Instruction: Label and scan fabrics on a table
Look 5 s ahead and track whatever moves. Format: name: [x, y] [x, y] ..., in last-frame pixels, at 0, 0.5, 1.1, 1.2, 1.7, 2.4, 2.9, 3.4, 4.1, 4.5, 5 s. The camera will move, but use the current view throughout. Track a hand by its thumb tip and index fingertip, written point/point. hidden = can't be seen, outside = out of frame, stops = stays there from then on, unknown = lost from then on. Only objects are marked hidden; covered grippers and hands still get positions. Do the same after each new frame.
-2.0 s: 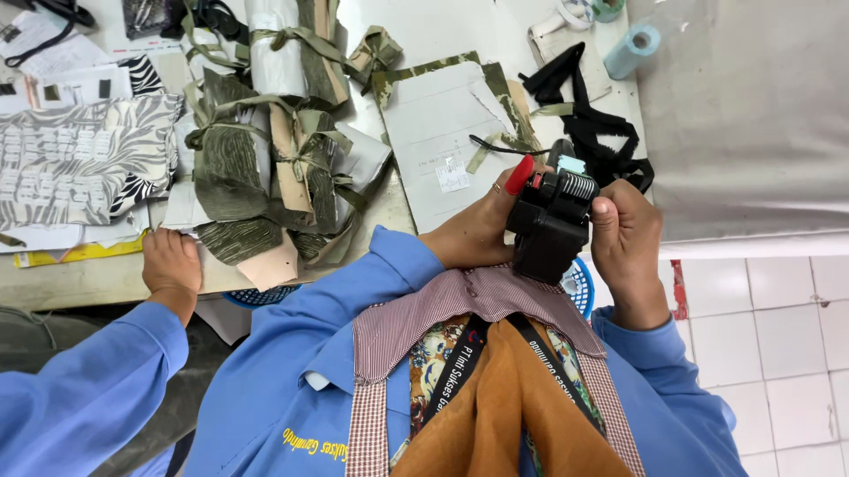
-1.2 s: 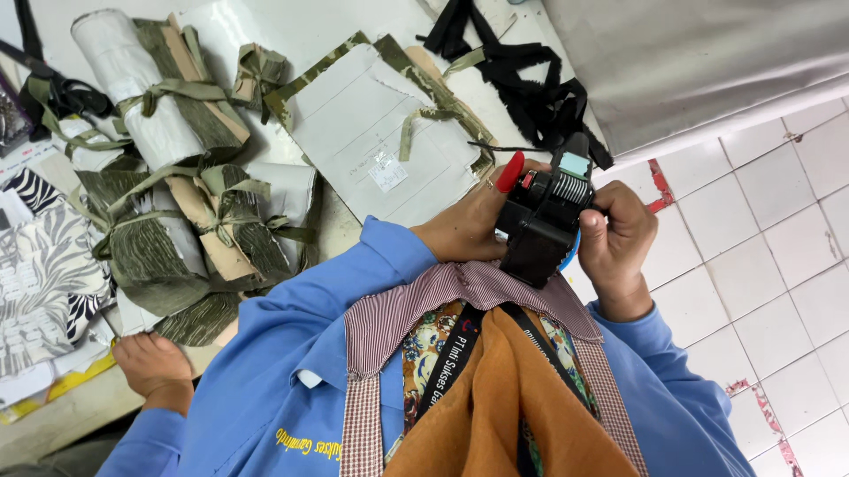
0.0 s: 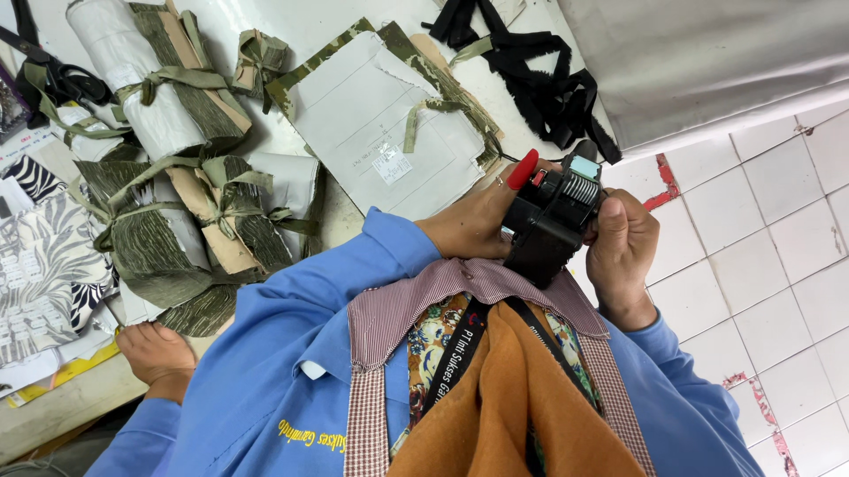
black handheld label gun: [553, 216] [559, 225] [554, 236] [553, 234] [547, 232] [584, 210] [542, 99] [520, 77] [528, 89] stops
left hand: [538, 246]/[539, 151] [545, 257]/[545, 166] [540, 270]/[535, 179] [540, 269]/[532, 179] [540, 261]/[529, 173] [563, 259]/[555, 143] [386, 193]/[372, 162] [363, 226]/[380, 198] [400, 209]/[409, 202] [403, 196]/[414, 190] [399, 190]/[393, 161]
right hand: [615, 196]/[589, 230] [606, 221]/[604, 234] [623, 213]/[595, 251] [625, 211]/[594, 254] [617, 206]/[595, 248] [654, 224]/[639, 169] [563, 136]/[592, 118] [528, 123]/[561, 72] [449, 175]/[436, 141] [458, 222]/[445, 157] [462, 161]/[442, 142]

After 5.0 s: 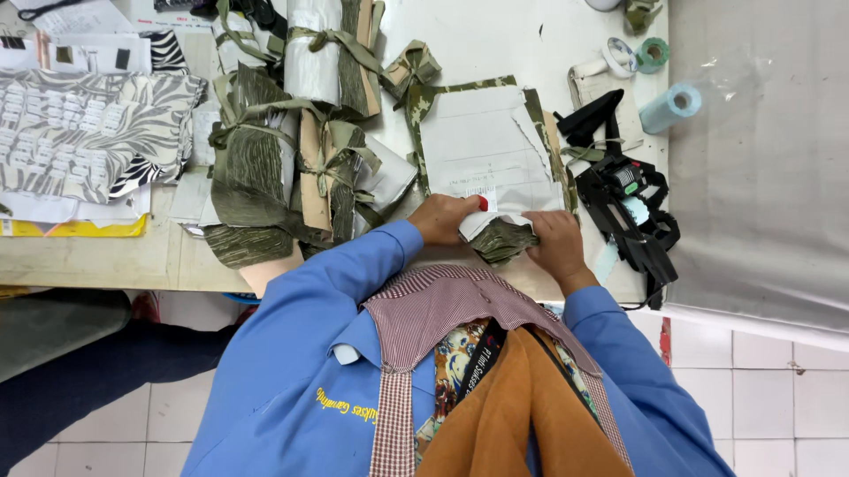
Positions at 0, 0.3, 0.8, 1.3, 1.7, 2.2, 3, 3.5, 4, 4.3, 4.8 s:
black handheld label gun: [626, 212] [626, 212] [626, 212] [624, 203] [557, 259] [539, 267] [532, 264] [561, 288] [528, 257] [576, 304] [573, 310]
stack of camouflage fabric pieces with paper top sheet: [491, 170] [499, 199] [499, 197] [501, 210] [498, 209] [502, 208] [503, 231] [500, 223] [496, 215] stops
left hand: [474, 233]/[484, 207] [479, 197]/[487, 148] [495, 220]/[512, 185] [472, 266]/[496, 272] [489, 184]/[490, 182] [493, 175]/[493, 174] [477, 231]/[480, 229] [483, 258]/[483, 254] [493, 192]/[490, 192] [485, 281]/[481, 270] [482, 274]/[483, 268]
right hand: [532, 238]/[525, 213] [523, 213]/[536, 183] [599, 219]/[671, 198] [604, 246]/[602, 251] [560, 309]/[569, 298] [547, 320]/[556, 311] [546, 316]/[557, 303] [559, 333]/[570, 319] [537, 311]/[545, 292] [558, 350]/[576, 356] [549, 361]/[569, 363]

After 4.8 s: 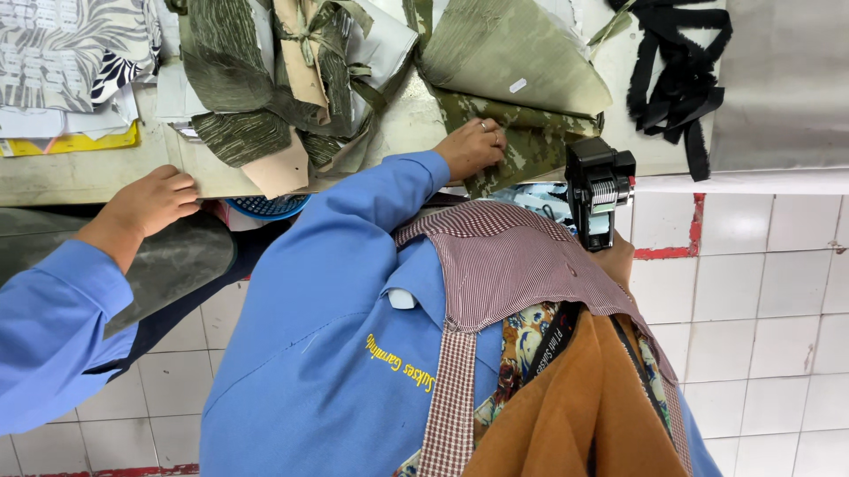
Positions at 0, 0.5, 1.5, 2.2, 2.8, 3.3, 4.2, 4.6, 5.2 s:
black handheld label gun: [597, 189] [590, 182] [578, 152] [545, 134] [565, 147] [569, 140] [564, 137] [570, 139] [552, 135]
left hand: [496, 161]/[496, 154] [506, 55]/[498, 46] [493, 142]/[501, 134] [502, 59]/[500, 52] [495, 117]/[495, 113] [494, 120]/[494, 111] [491, 110]/[491, 105] [490, 123]/[489, 115] [480, 59]/[491, 59]
right hand: [571, 245]/[592, 246] [580, 237]/[594, 231] [572, 206]/[595, 190] [558, 193]/[570, 172] [564, 200]/[588, 184] [570, 195]/[585, 174] [563, 193]/[583, 178] [571, 194]/[587, 180] [559, 191]/[576, 173]

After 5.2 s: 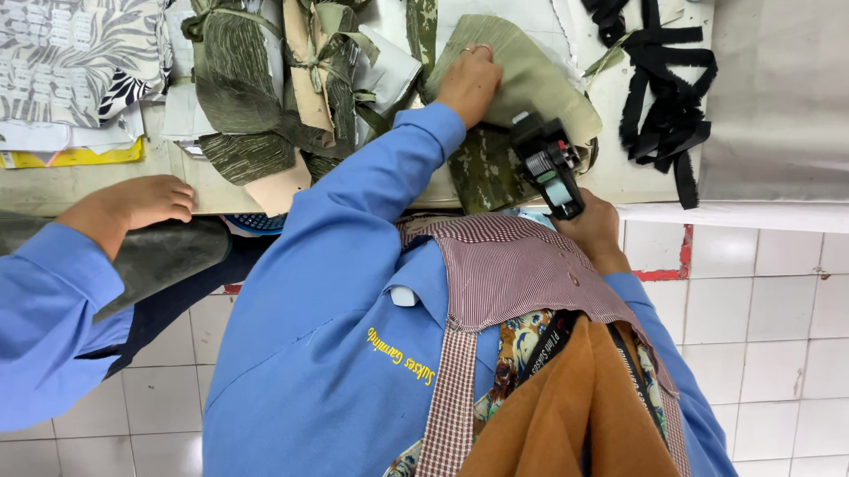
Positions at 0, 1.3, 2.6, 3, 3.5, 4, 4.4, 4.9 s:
black handheld label gun: [547, 162] [566, 160] [561, 153] [559, 154] [553, 149] [537, 146] [535, 144] [538, 152]
left hand: [479, 89]/[489, 90] [493, 107]/[494, 112] [489, 145]/[484, 137] [492, 132]/[489, 128] [483, 134]/[484, 123] [476, 78]/[481, 75] [473, 75]/[482, 75] [476, 87]/[479, 83]
right hand: [553, 216]/[569, 199] [563, 214]/[577, 198] [555, 208]/[575, 196] [554, 206]/[577, 199] [555, 204]/[567, 194] [547, 203]/[556, 185] stops

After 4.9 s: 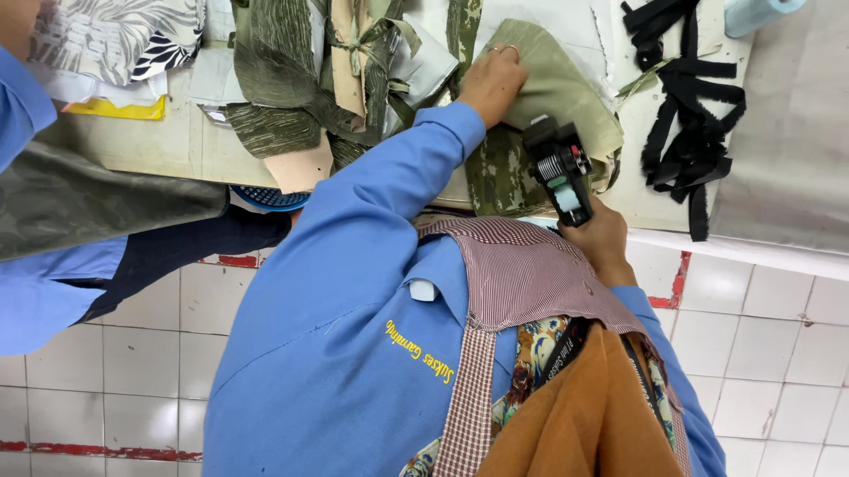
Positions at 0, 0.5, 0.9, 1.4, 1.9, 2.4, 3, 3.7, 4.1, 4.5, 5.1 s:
black handheld label gun: [558, 168] [576, 172] [568, 169] [636, 174] [646, 205] [646, 200] [642, 200] [643, 198] [645, 201] [594, 193] [593, 165]
left hand: [507, 95]/[511, 92] [507, 118]/[512, 119] [513, 88]/[512, 91] [523, 119]/[543, 117] [547, 76]/[542, 78] [505, 187]/[518, 170] [498, 193]/[504, 178] [519, 199]/[510, 187] [532, 121]/[527, 123] [507, 148]/[510, 141] [520, 160]/[515, 151]
right hand: [562, 222]/[577, 204] [570, 222]/[587, 209] [568, 219]/[577, 206] [596, 220]/[599, 227] [602, 241]/[596, 246] [592, 236]/[595, 245] [594, 237]/[593, 243] [593, 235]/[593, 242] [590, 239]/[597, 246] [576, 239]/[591, 247] [584, 220]/[597, 218]

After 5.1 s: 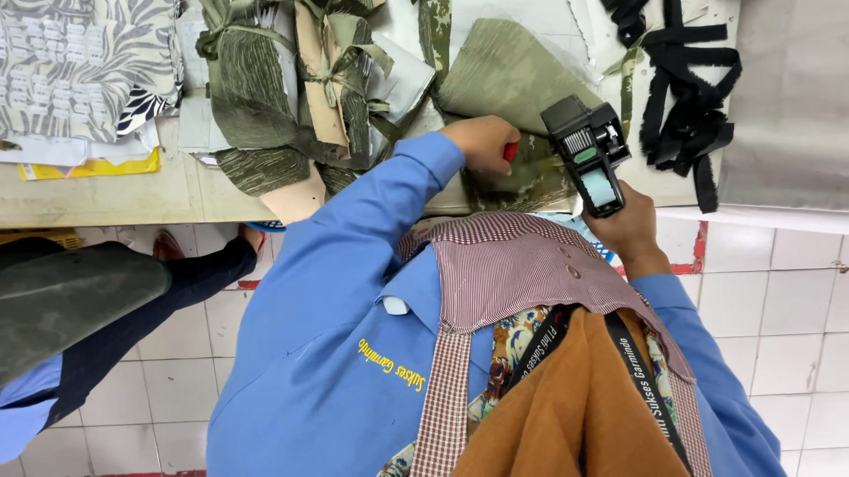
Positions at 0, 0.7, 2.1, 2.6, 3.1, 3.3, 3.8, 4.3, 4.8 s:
black handheld label gun: [585, 152] [562, 162] [555, 155] [563, 160] [566, 149] [562, 158] [570, 150] [554, 147] [553, 156]
left hand: [510, 157]/[504, 149] [493, 114]/[497, 114] [491, 86]/[495, 81] [492, 121]/[498, 120] [503, 112]/[501, 108] [499, 99]/[498, 97] [514, 124]/[500, 115] [494, 83]/[496, 73] [493, 80]/[498, 82]
right hand: [583, 209]/[597, 206] [568, 214]/[581, 200] [564, 209]/[577, 197] [573, 213]/[586, 192] [562, 203]/[580, 191] [568, 208]/[578, 190] [565, 207]/[579, 192] [548, 207]/[574, 195] [558, 213]/[579, 198]

